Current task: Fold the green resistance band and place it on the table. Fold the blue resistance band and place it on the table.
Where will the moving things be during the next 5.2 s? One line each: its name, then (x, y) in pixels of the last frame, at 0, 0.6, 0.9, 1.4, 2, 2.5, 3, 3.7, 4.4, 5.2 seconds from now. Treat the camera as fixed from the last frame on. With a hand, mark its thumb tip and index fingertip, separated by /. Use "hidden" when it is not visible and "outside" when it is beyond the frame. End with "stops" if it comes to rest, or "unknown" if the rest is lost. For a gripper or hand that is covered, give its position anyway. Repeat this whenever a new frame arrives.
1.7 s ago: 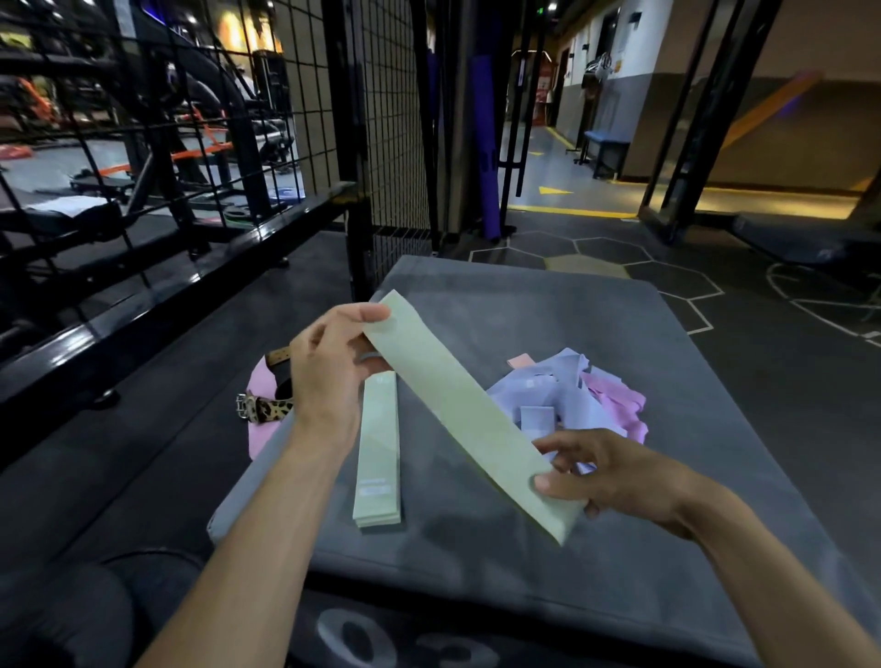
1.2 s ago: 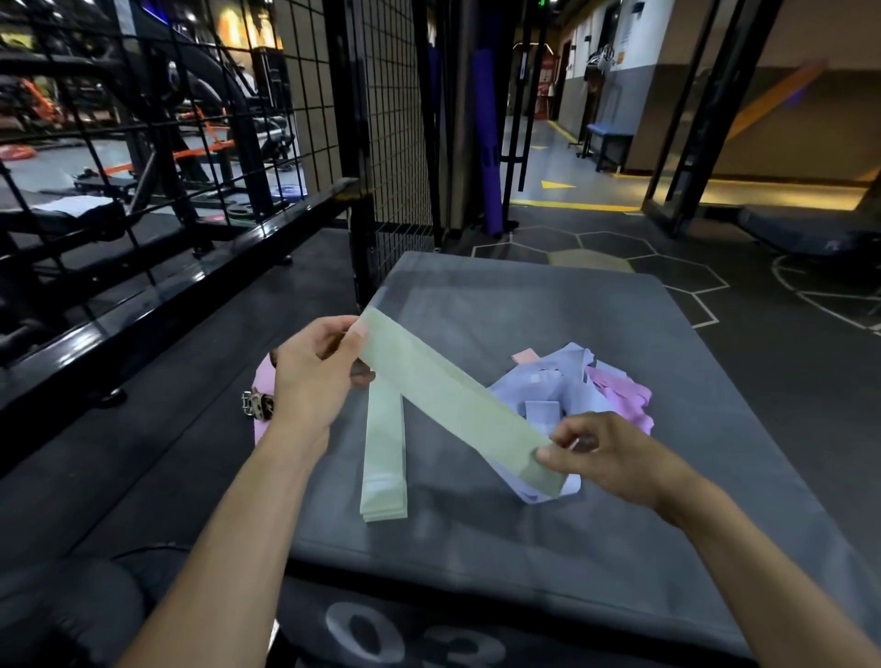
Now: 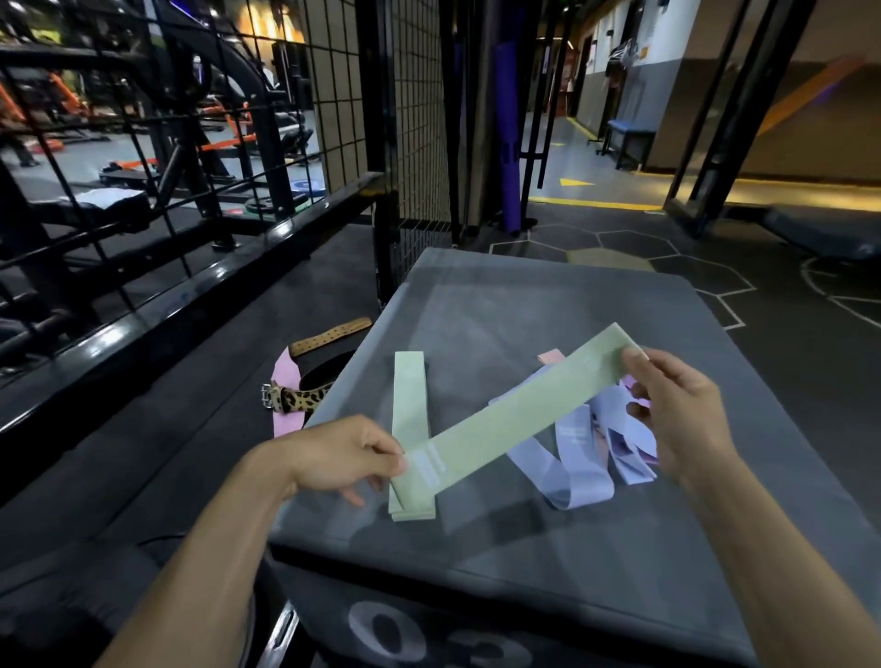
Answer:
green resistance band: (520, 413) (433, 392) (396, 405) (391, 413) (391, 418) (392, 419) (390, 413) (394, 421) (430, 421) (430, 421)
blue resistance band: (584, 485) (584, 485) (584, 485) (584, 485) (584, 485) (584, 485) (584, 485) (584, 485) (584, 485) (601, 400)
left hand: (407, 464)/(410, 480) (372, 482)/(373, 486) (389, 490)/(383, 468) (393, 490)/(397, 483) (394, 485)/(391, 487) (394, 475)/(382, 480) (400, 457)/(391, 469) (382, 485)/(371, 485) (503, 475)/(535, 445) (519, 473)/(529, 463)
right hand: (629, 350)/(619, 352) (503, 314)/(502, 315) (425, 334)/(426, 332) (413, 351)/(414, 350) (383, 345)/(405, 349) (392, 359)/(404, 352) (424, 435)/(440, 440) (402, 476)/(402, 474) (598, 409)/(597, 390) (680, 359)/(679, 360)

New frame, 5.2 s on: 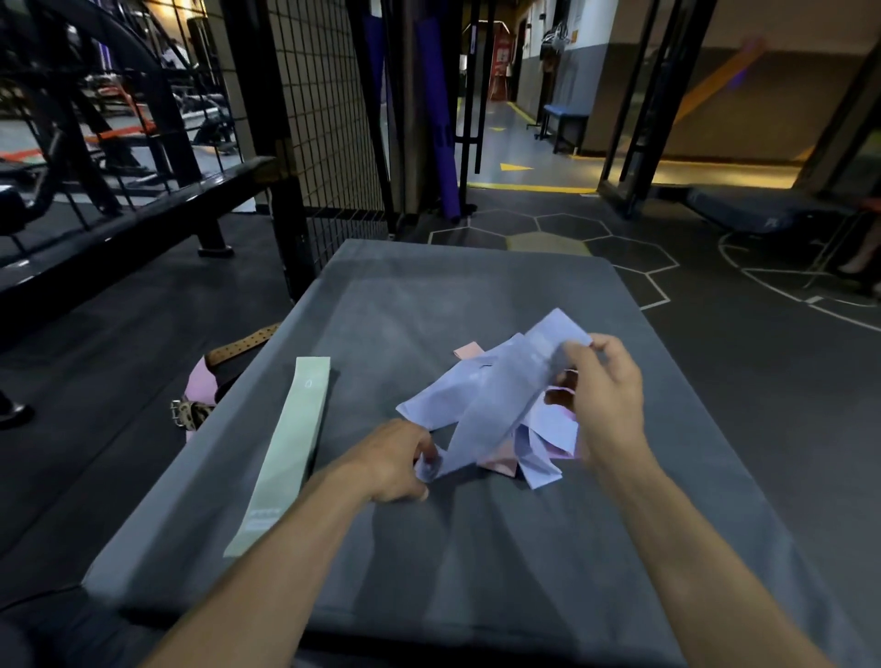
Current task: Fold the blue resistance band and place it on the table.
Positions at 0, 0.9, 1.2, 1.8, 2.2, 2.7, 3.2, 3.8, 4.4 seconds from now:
blue resistance band: (498, 399) (398, 434) (365, 440) (373, 462) stops
blue resistance band: hidden (484, 390) (484, 390) (484, 390) (475, 394) (524, 391) (474, 371) (450, 454) (384, 424)
left hand: (418, 486)/(431, 473) (332, 353)/(336, 345) (363, 350)/(381, 352) (424, 381)/(400, 394) (445, 417)/(434, 418) (454, 368)/(456, 370) (452, 346)/(453, 356) (417, 352)/(425, 334) (347, 300)/(354, 295)
right hand: (571, 350)/(569, 353) (479, 457)/(476, 440) (390, 528)/(390, 503) (425, 484)/(427, 474) (509, 433)/(501, 391) (603, 404)/(577, 396) (589, 416)/(592, 397) (450, 392)/(448, 419) (416, 522)/(402, 489)

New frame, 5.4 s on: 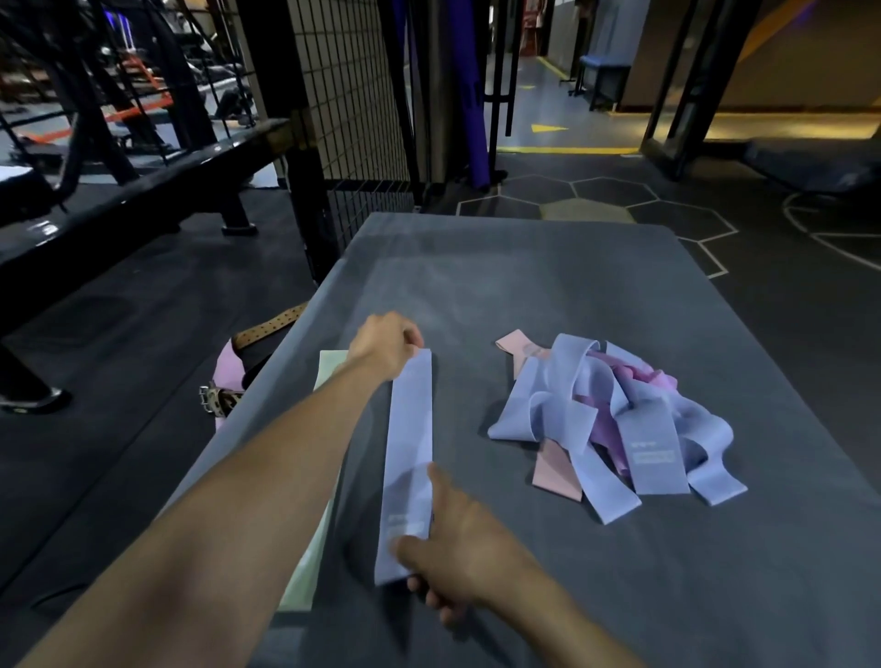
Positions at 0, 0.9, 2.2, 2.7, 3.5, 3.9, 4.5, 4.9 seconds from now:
blue resistance band: hidden (635, 434) hidden hidden hidden (161, 626) (262, 457) (292, 456)
left hand: (404, 349)/(420, 352) (543, 429)/(581, 379) (520, 380)/(554, 346) (461, 344)/(464, 357) (279, 405)/(296, 405) (333, 502)/(338, 502) (400, 554)/(414, 541) (404, 584)/(409, 559)
right hand: (405, 535)/(408, 482) (562, 451)/(579, 446) (571, 431)/(566, 431) (507, 451)/(505, 453) (571, 428)/(574, 426) (519, 340)/(524, 344) (419, 343)/(409, 343) (420, 358)/(415, 350)

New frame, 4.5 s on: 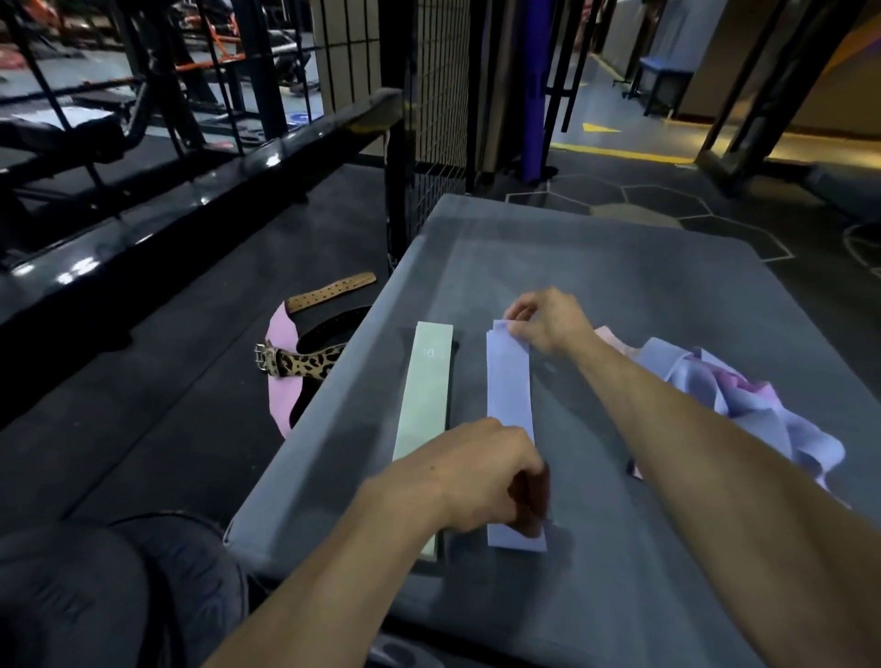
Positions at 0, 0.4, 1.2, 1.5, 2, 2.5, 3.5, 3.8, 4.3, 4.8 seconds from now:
blue resistance band: (511, 406) (503, 411) (506, 413) (672, 562) stops
blue resistance band: hidden hidden hidden hidden (678, 375) (797, 392) (659, 466) (620, 443) (617, 429) (561, 391)
left hand: (526, 522)/(539, 512) (525, 552)/(528, 528) (521, 515)/(537, 524) (551, 481)/(562, 490) (610, 462)/(617, 475) (632, 389)/(663, 387) (517, 420)/(521, 426) (457, 367)/(462, 377) (491, 455)/(500, 442) (484, 499)/(480, 492)
right hand: (518, 327)/(507, 326) (512, 341)/(505, 334) (483, 328)/(503, 326) (594, 342)/(580, 330) (673, 421)/(682, 408) (872, 341)/outside (757, 478)/(743, 458) (772, 501)/(749, 473) (769, 365)/(768, 368) (657, 293)/(654, 289)

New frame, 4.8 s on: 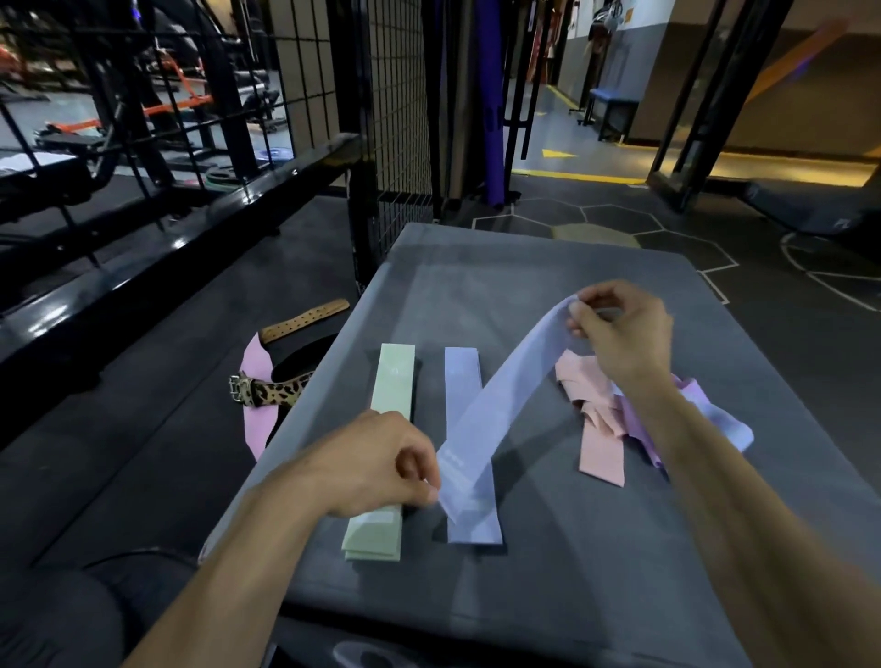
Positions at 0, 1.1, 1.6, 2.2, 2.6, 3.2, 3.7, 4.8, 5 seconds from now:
blue resistance band: (504, 397) (466, 420) (470, 429) (468, 437) (471, 434) (476, 464) stops
blue resistance band: hidden (688, 435) (688, 435) (688, 435) (688, 435) (690, 437) (696, 380) (639, 449) (630, 459)
left hand: (437, 498)/(434, 491) (476, 512)/(475, 508) (448, 511)/(467, 516) (427, 487)/(442, 473) (461, 501)/(459, 488) (534, 482)/(519, 469) (638, 402)/(634, 375) (581, 330)/(597, 328) (547, 347)/(555, 345)
right hand: (583, 306)/(580, 303) (464, 348)/(450, 347) (439, 347)/(457, 346) (473, 412)/(507, 436) (530, 432)/(534, 418) (693, 425)/(704, 438) (763, 325)/(757, 340) (620, 402)/(600, 417) (611, 413)/(627, 430)

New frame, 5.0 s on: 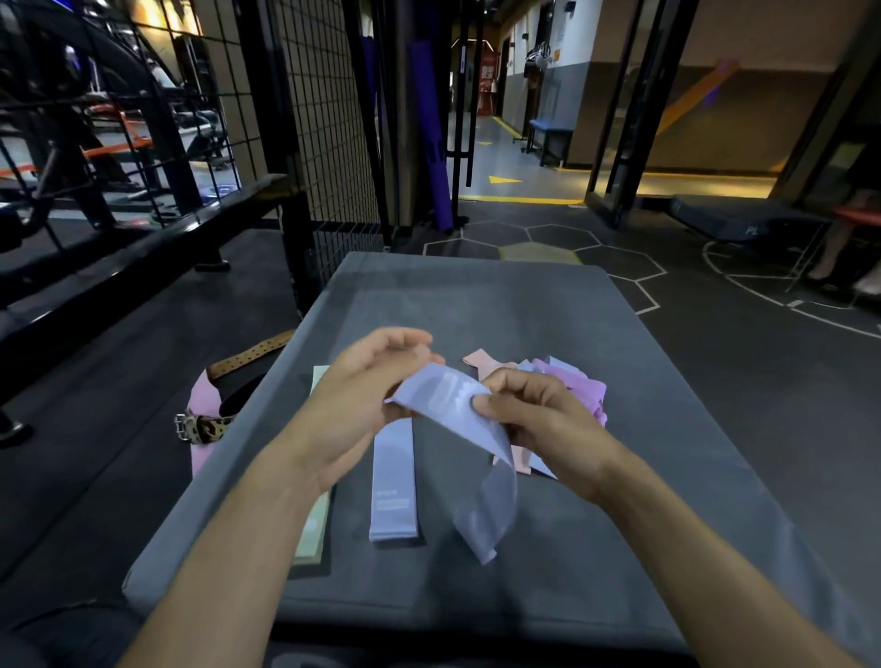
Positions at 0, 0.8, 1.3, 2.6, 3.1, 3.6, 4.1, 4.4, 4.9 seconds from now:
blue resistance band: (489, 438) (406, 428) (410, 423) (389, 443) (388, 411) stops
blue resistance band: hidden (519, 421) (519, 421) (519, 421) (519, 421) (519, 421) (589, 332) (592, 321) (589, 407)
left hand: (421, 352)/(432, 350) (306, 380)/(311, 354) (294, 465)/(307, 457) (373, 510)/(383, 514) (416, 467)/(422, 479) (454, 466)/(459, 479) (449, 407)/(463, 408) (474, 379)/(490, 372) (518, 360)/(527, 355)
right hand: (475, 402)/(487, 415) (468, 482)/(471, 478) (511, 387)/(514, 389) (396, 367)/(400, 357) (497, 372)/(498, 367) (554, 466)/(551, 458) (628, 329)/(627, 332) (648, 290)/(642, 287) (630, 276)/(617, 275)

